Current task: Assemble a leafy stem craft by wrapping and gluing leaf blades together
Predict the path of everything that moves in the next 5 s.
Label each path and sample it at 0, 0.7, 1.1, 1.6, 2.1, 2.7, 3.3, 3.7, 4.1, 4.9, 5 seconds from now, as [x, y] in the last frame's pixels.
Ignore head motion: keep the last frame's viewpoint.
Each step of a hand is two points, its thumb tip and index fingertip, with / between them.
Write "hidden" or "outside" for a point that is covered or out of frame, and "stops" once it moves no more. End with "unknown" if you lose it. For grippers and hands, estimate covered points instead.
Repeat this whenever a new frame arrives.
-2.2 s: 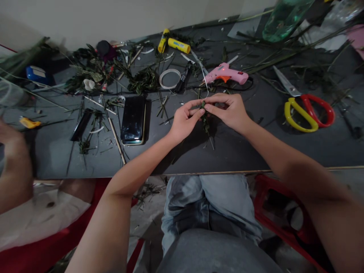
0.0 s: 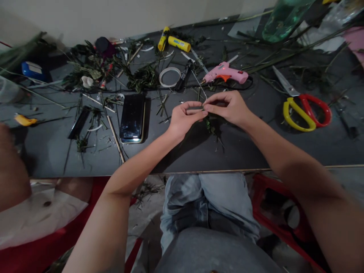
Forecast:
leafy green wire stem craft: [210, 120] [212, 119] [211, 117] [212, 116] [210, 119] [207, 119] [201, 115] [201, 120] [200, 121] [198, 118] [197, 118]
left hand: [208, 113]/[202, 106] [210, 112]/[210, 107] [208, 109]/[208, 105] [207, 107]/[202, 102] [206, 111]/[205, 111] [211, 112]/[208, 103] [206, 106]/[204, 101] [208, 114]/[205, 109] [205, 112]/[203, 107] [204, 109]/[202, 105] [203, 108]/[201, 105]
right hand: [200, 108]/[204, 108] [202, 104]/[208, 109] [203, 100]/[207, 108] [202, 104]/[206, 107] [200, 103]/[204, 107] [199, 109]/[209, 107] [201, 112]/[204, 108] [198, 113]/[205, 114] [200, 115]/[208, 117] [203, 110]/[203, 103] [201, 119]/[201, 109]

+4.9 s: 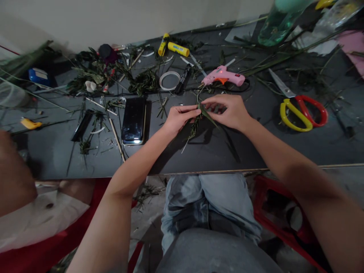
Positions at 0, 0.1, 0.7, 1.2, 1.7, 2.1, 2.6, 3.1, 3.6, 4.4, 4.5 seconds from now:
left hand: [202, 111]/[201, 107] [201, 110]/[199, 107] [205, 120]/[203, 114] [205, 122]/[205, 117] [203, 117]/[204, 114] [198, 115]/[199, 116] [198, 116]/[200, 113] [199, 114]/[201, 111] [202, 114]/[202, 108] stops
right hand: [201, 111]/[201, 105] [200, 120]/[199, 111] [203, 116]/[202, 118] [201, 119]/[203, 116] [200, 111]/[205, 110] [198, 105]/[207, 118] [197, 109]/[203, 116] [198, 110]/[201, 109] [201, 109]/[201, 108] [198, 111]/[202, 109] [198, 111]/[202, 110]

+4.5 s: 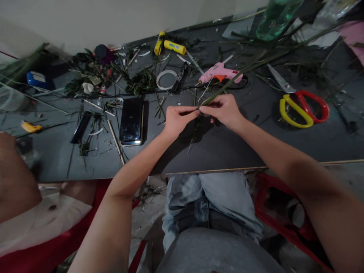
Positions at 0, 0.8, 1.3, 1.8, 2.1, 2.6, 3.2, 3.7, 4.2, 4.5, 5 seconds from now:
leafy green wire stem craft: [198, 118] [191, 114] [198, 119] [200, 115] [200, 117] [199, 116] [200, 118] [197, 117] [189, 110] [191, 112] [198, 119]
left hand: [200, 111]/[200, 108] [196, 106]/[195, 107] [202, 113]/[200, 111] [203, 109]/[200, 107] [200, 107]/[198, 105] [198, 109]/[196, 108] [202, 117]/[199, 117] [200, 112]/[197, 111] [188, 98]/[185, 95] [189, 98]/[186, 96] [201, 110]/[200, 107]
right hand: [196, 110]/[200, 108] [220, 86]/[210, 77] [221, 75]/[223, 82] [197, 103]/[203, 104] [195, 109]/[200, 108] [197, 106]/[203, 99] [210, 87]/[217, 83] [204, 94]/[206, 92] [198, 120]/[201, 112] [211, 130]/[215, 122] [197, 104]/[198, 101]

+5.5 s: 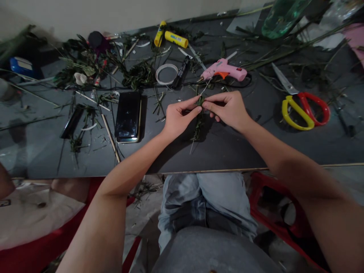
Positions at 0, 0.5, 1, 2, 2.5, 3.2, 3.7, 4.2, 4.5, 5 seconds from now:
leafy green wire stem craft: [199, 116] [198, 115] [195, 118] [202, 122] [197, 118] [188, 115] [198, 118] [203, 116] stops
left hand: [204, 109]/[202, 97] [201, 108]/[200, 98] [200, 104]/[197, 102] [207, 110]/[206, 105] [203, 105]/[204, 104] [194, 99]/[193, 100] [200, 106]/[206, 105] [199, 95]/[206, 106] [199, 103]/[207, 111] [205, 110]/[201, 105]
right hand: [198, 105]/[199, 104] [199, 104]/[199, 99] [197, 109]/[199, 90] [197, 107]/[204, 108] [196, 111]/[205, 111] [198, 107]/[204, 110] [202, 114]/[198, 111] [202, 105]/[209, 116] [199, 105]/[211, 117] [201, 102]/[205, 98]

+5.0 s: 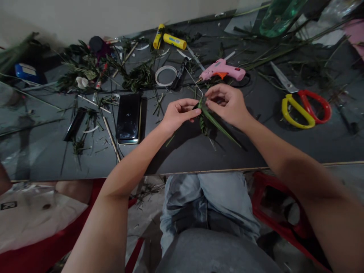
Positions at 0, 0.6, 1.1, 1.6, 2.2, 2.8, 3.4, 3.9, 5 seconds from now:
leafy green wire stem craft: [204, 117] [199, 117] [200, 119] [199, 121] [199, 120] [201, 117] [198, 118] [199, 118] [195, 124]
left hand: [204, 111]/[200, 105] [202, 106]/[200, 104] [205, 113]/[202, 109] [207, 115]/[203, 112] [200, 114]/[197, 115] [199, 116]/[199, 115] [201, 111]/[200, 107] [200, 108]/[200, 109] [197, 115]/[197, 118]
right hand: [200, 103]/[203, 98] [201, 116]/[200, 111] [200, 111]/[203, 111] [198, 110]/[203, 110] [192, 112]/[206, 114] [194, 105]/[205, 114] [196, 107]/[198, 106] [195, 108]/[199, 105] [211, 94]/[209, 82]

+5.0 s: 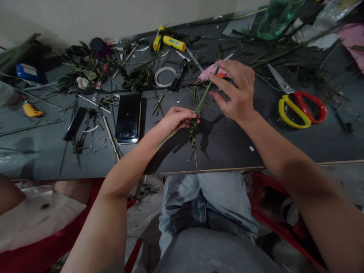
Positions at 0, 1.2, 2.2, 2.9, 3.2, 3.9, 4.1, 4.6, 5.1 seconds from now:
leafy green wire stem craft: [193, 124] [191, 121] [191, 123] [191, 122] [198, 120] [199, 117] [199, 118] [198, 118] [197, 114]
left hand: [196, 115]/[196, 117] [196, 113]/[195, 114] [197, 116]/[195, 116] [198, 116]/[196, 116] [202, 116]/[200, 114] [197, 111]/[198, 111] stops
right hand: [209, 94]/[207, 83] [208, 98]/[203, 98] [213, 87]/[209, 73] [214, 88]/[210, 87] [207, 90]/[206, 90] [197, 104]/[194, 105] [200, 109]/[193, 113] [214, 88]/[206, 92] [197, 108]/[196, 106]

